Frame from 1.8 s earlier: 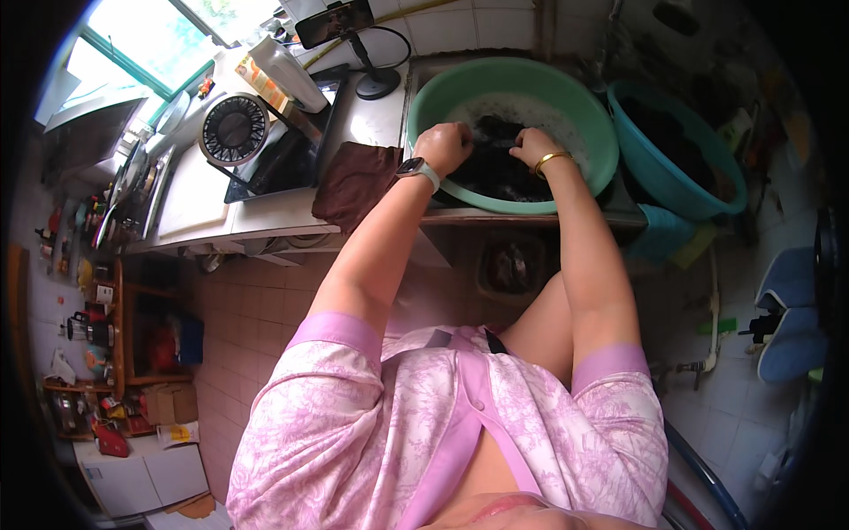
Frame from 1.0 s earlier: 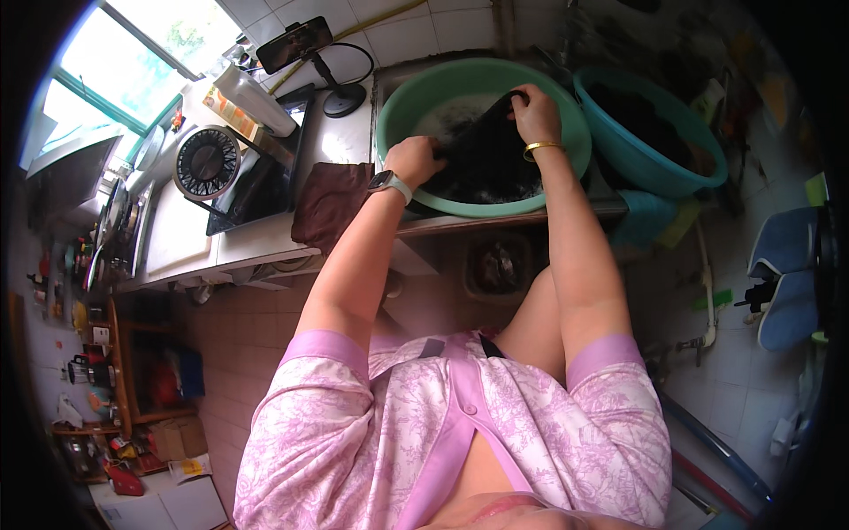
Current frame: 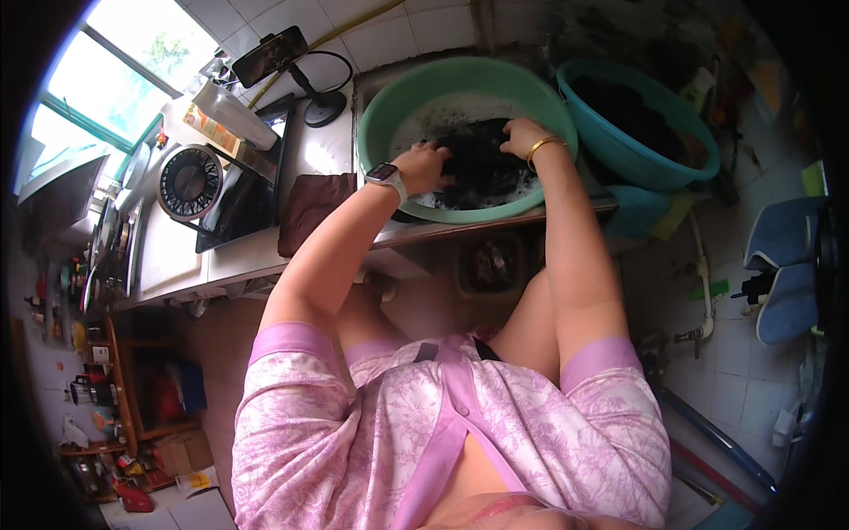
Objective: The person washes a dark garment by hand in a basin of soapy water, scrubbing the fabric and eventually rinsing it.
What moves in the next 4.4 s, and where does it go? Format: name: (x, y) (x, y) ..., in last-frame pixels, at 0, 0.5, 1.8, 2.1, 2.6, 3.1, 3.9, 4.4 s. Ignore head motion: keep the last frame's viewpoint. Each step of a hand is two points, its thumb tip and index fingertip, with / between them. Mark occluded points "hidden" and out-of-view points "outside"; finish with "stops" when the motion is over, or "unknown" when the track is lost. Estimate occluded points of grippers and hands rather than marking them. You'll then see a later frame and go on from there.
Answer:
black garment with green print: (474, 159) (479, 160) (471, 165) (458, 152) (469, 151) (486, 158) (459, 121) (470, 158)
left hand: (449, 180)/(448, 155) (450, 165)/(466, 158) (450, 150)/(464, 136) (445, 118)/(449, 108) (431, 119)/(430, 95) (460, 163)/(474, 133) (450, 107)/(460, 83) (440, 148)/(444, 117)
right hand: (504, 148)/(509, 135) (496, 195)/(500, 176) (484, 173)/(492, 153) (472, 206)/(477, 183) (526, 124)/(527, 114) (503, 181)/(508, 172) (470, 131)/(471, 88) (512, 136)/(501, 111)

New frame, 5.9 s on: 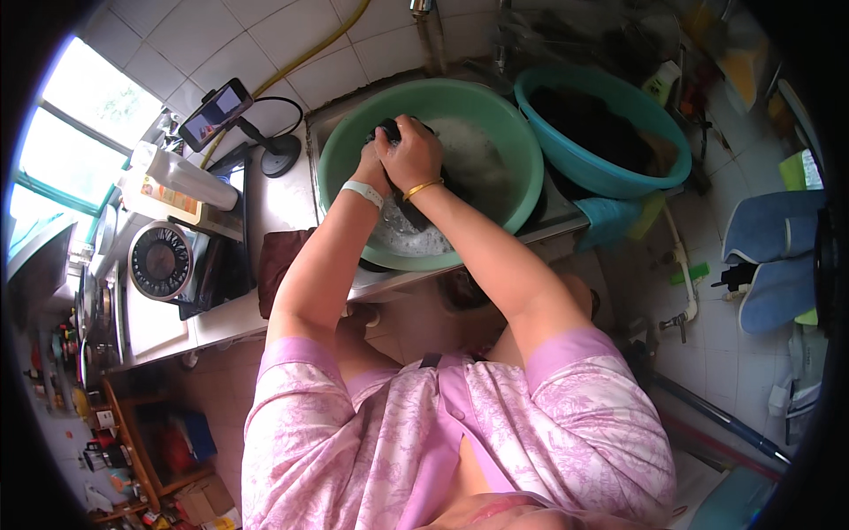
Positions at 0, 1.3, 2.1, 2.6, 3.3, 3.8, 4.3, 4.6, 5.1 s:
black garment with green print: (411, 166) (395, 161) (413, 180) (439, 197) (414, 170) (429, 187) (419, 198) (397, 205) (403, 188)
left hand: (392, 137)/(401, 139) (348, 124)/(389, 135) (388, 136)/(372, 143) (412, 182)/(407, 151) (355, 131)/(379, 117) (399, 136)/(385, 132) (401, 160)/(378, 150) (368, 120)/(400, 131) (378, 130)/(400, 139)
right hand: (372, 131)/(387, 122) (366, 148)/(370, 140) (435, 130)/(443, 133) (442, 162)/(444, 148) (358, 154)/(373, 137) (448, 141)/(454, 121) (439, 146)/(439, 141) (380, 149)/(393, 136) (363, 157)/(379, 149)

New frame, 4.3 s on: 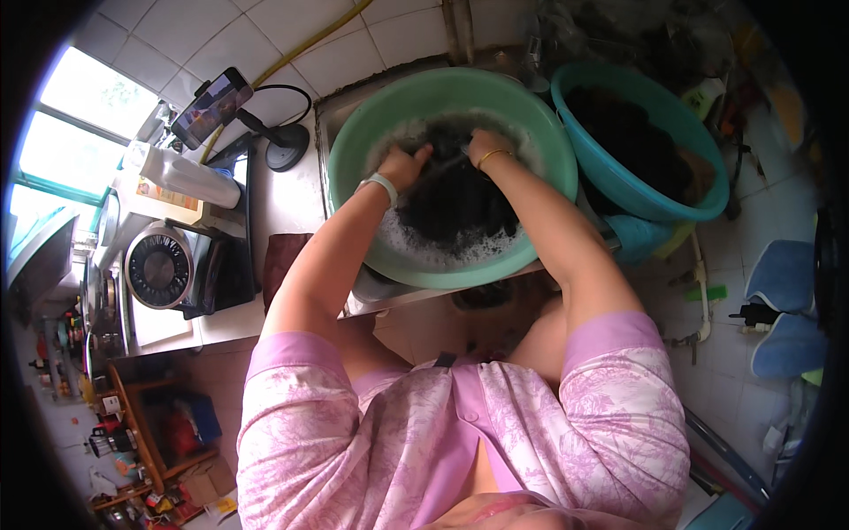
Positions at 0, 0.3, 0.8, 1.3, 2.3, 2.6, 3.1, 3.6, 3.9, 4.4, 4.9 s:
black garment with green print: (451, 193) (428, 202) (438, 187) (460, 177) (473, 180) (452, 203) (458, 197) (431, 202) (431, 190) (460, 191) (444, 171)
left hand: (435, 153)/(410, 139) (402, 107)/(437, 122) (414, 121)/(437, 132) (425, 156)/(405, 132) (408, 111)/(435, 116) (430, 127)/(436, 134) (437, 178)/(433, 153) (402, 105)/(433, 119) (404, 116)/(426, 119) (434, 185)/(412, 158) (400, 129)/(386, 114)
right hand: (477, 140)/(477, 135) (415, 142)/(430, 129) (397, 152)/(415, 144) (481, 139)/(488, 115) (399, 144)/(414, 147) (422, 129)/(434, 134) (471, 172)/(469, 151) (410, 130)/(422, 133) (401, 142)/(421, 143) (482, 170)/(495, 148) (481, 131)/(492, 106)

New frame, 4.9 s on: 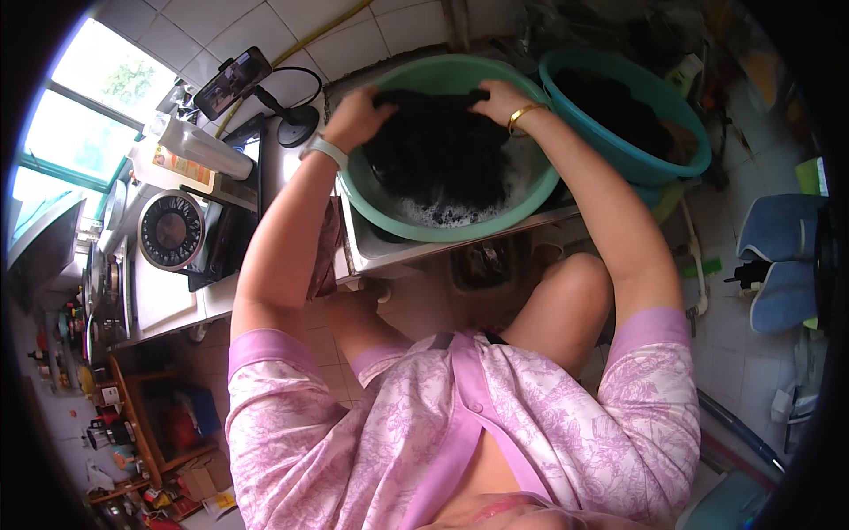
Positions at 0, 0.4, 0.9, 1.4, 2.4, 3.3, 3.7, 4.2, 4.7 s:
black garment with green print: (435, 146) (417, 83) (444, 174) (452, 193) (421, 150) (446, 177) (414, 158) (422, 155) (437, 157)
left hand: (394, 108)/(382, 96) (335, 9)/(327, 7) (411, 194)/(403, 174) (438, 168)/(427, 138) (392, 105)/(408, 101) (404, 153)/(409, 126) (378, 96)/(409, 109) (400, 109)/(414, 110) (386, 124)/(372, 106)
right hand: (467, 109)/(477, 88) outside (486, 170)/(475, 150) (470, 173)/(477, 150) (382, 118)/(401, 112) (475, 131)/(473, 126) (390, 129)/(393, 117) (399, 126)/(410, 110) (478, 166)/(499, 135)

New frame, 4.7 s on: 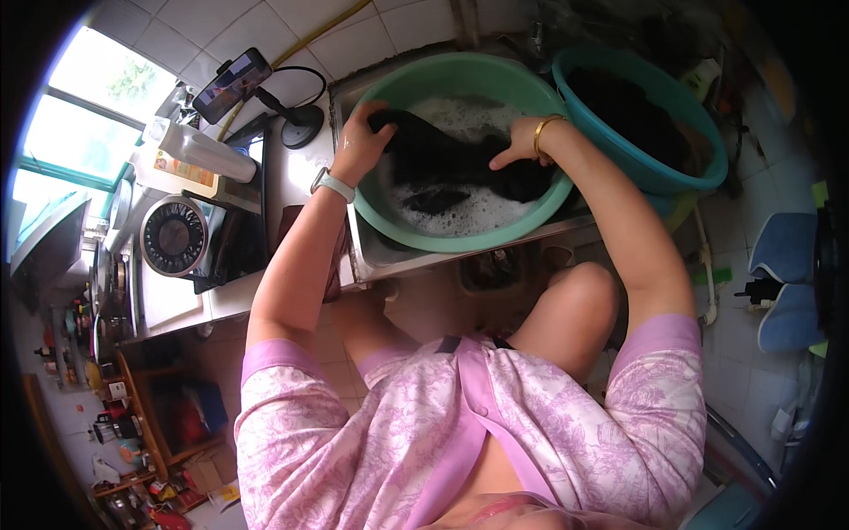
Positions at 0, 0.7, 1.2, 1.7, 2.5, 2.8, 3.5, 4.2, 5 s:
black garment with green print: (448, 159) (467, 147) (474, 164) (470, 175) (457, 172) (463, 173) (467, 182) (451, 93) (447, 90)
left hand: (396, 125)/(382, 105) (414, 136)/(409, 116) (451, 158)/(457, 134) (449, 155)/(447, 136) (448, 122)/(438, 123) (460, 115)/(465, 117) (444, 160)/(452, 141) (477, 125)/(448, 92) (403, 40)/(429, 31)
right hand: (491, 170)/(513, 137) (492, 96)/(493, 107) (492, 155)/(487, 142) (510, 160)/(517, 149) (463, 127)/(470, 130) (456, 94)/(461, 107) (489, 154)/(490, 137) outside (487, 92)/(463, 109)

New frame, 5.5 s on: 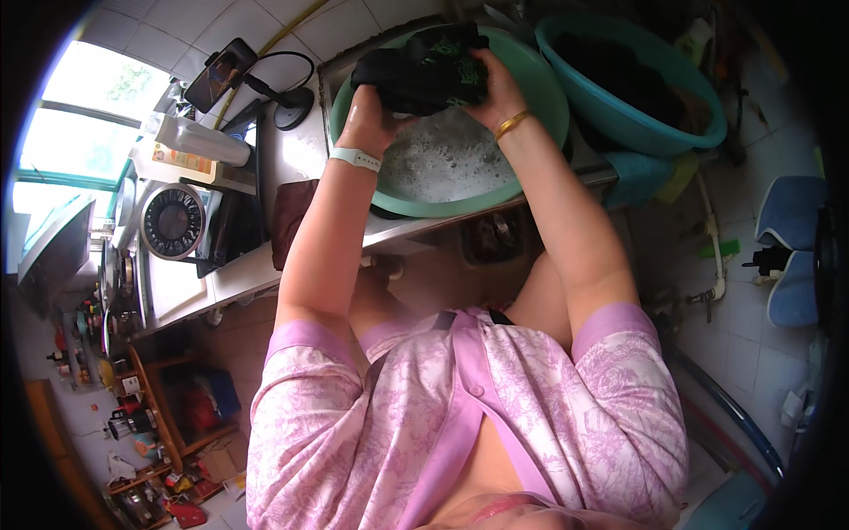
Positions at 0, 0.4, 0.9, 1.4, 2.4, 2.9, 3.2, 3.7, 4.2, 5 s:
black garment with green print: (421, 73) (416, 77) (427, 77) (428, 91) (436, 81) (430, 82) (427, 85) (422, 95) (457, 72) (630, 56)
left hand: (377, 66)/(402, 62) (380, 53)/(408, 50) (401, 44)/(423, 48) (399, 61)/(419, 65) (410, 51)/(419, 37) (399, 49)/(408, 42) (388, 49)/(411, 53) (386, 63)/(415, 67) (410, 89)/(414, 79) (424, 153)/(423, 132)
right hand: (472, 47)/(454, 47) (448, 59)/(423, 60) (436, 72)/(419, 78) (446, 75)/(427, 83) (458, 50)/(425, 57) (450, 52)/(429, 60) (447, 56)/(441, 59) (440, 66)/(434, 73) (501, 50)/(478, 47) (634, 46)/(651, 51)

